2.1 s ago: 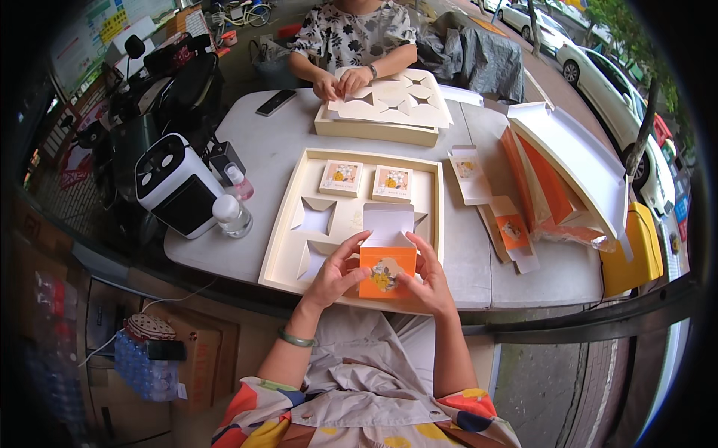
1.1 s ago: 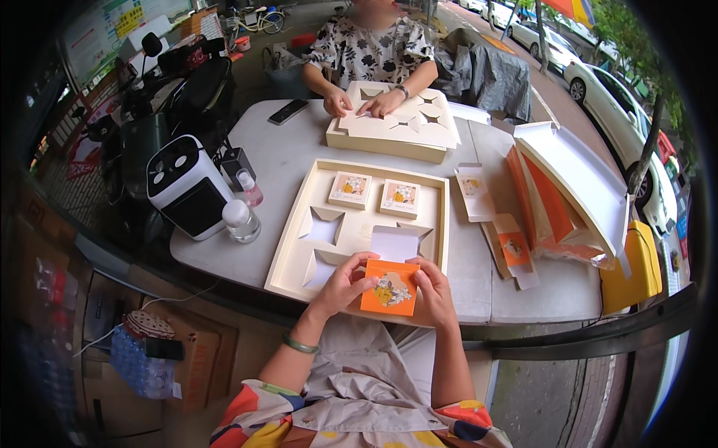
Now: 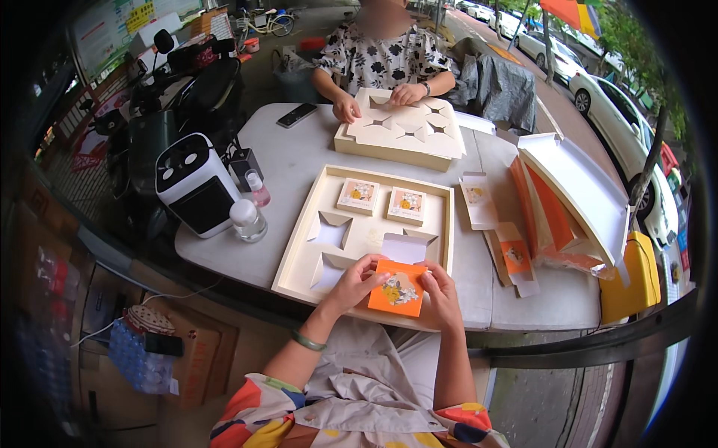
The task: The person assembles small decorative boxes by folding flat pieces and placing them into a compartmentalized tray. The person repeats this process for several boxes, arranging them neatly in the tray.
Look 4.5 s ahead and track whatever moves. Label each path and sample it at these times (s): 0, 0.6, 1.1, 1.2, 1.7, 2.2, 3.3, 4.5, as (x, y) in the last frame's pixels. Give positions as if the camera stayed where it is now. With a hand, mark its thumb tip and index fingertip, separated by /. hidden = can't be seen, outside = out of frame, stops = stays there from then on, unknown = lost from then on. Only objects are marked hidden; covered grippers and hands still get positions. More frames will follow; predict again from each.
right hand: (423, 271)/(415, 269) (421, 265)/(411, 266) (420, 267)/(410, 266) (420, 268)/(410, 266) (420, 266)/(410, 270) (419, 267)/(411, 273) (421, 271)/(416, 266) (403, 281)/(398, 270)

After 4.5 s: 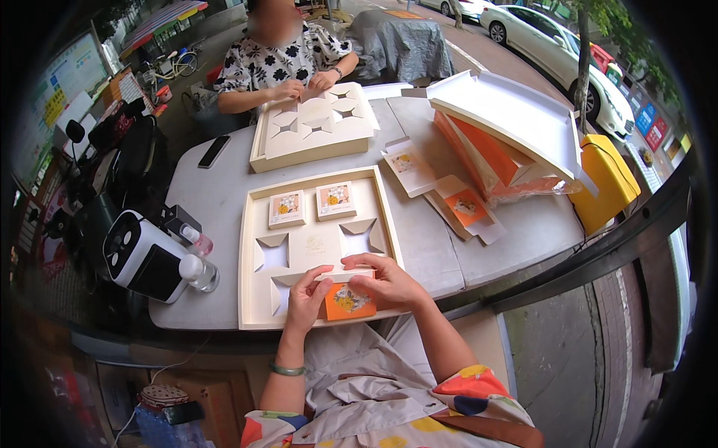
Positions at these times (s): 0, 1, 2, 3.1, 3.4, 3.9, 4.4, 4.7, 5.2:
small orange and cream decorative box: (349, 293) (351, 274) (347, 273) (342, 270) (343, 275) (339, 264) (359, 270) (344, 276) (337, 289)
left hand: (330, 281)/(331, 266) (365, 295)/(329, 251) (360, 290)/(326, 252) (357, 289)/(317, 253) (358, 289)/(317, 251) (454, 379)/(462, 350) (360, 314)/(317, 274) (319, 319)/(304, 264) (321, 299)/(309, 262)
right hand: (354, 277)/(346, 269) (362, 275)/(358, 250) (362, 269)/(353, 252) unknown

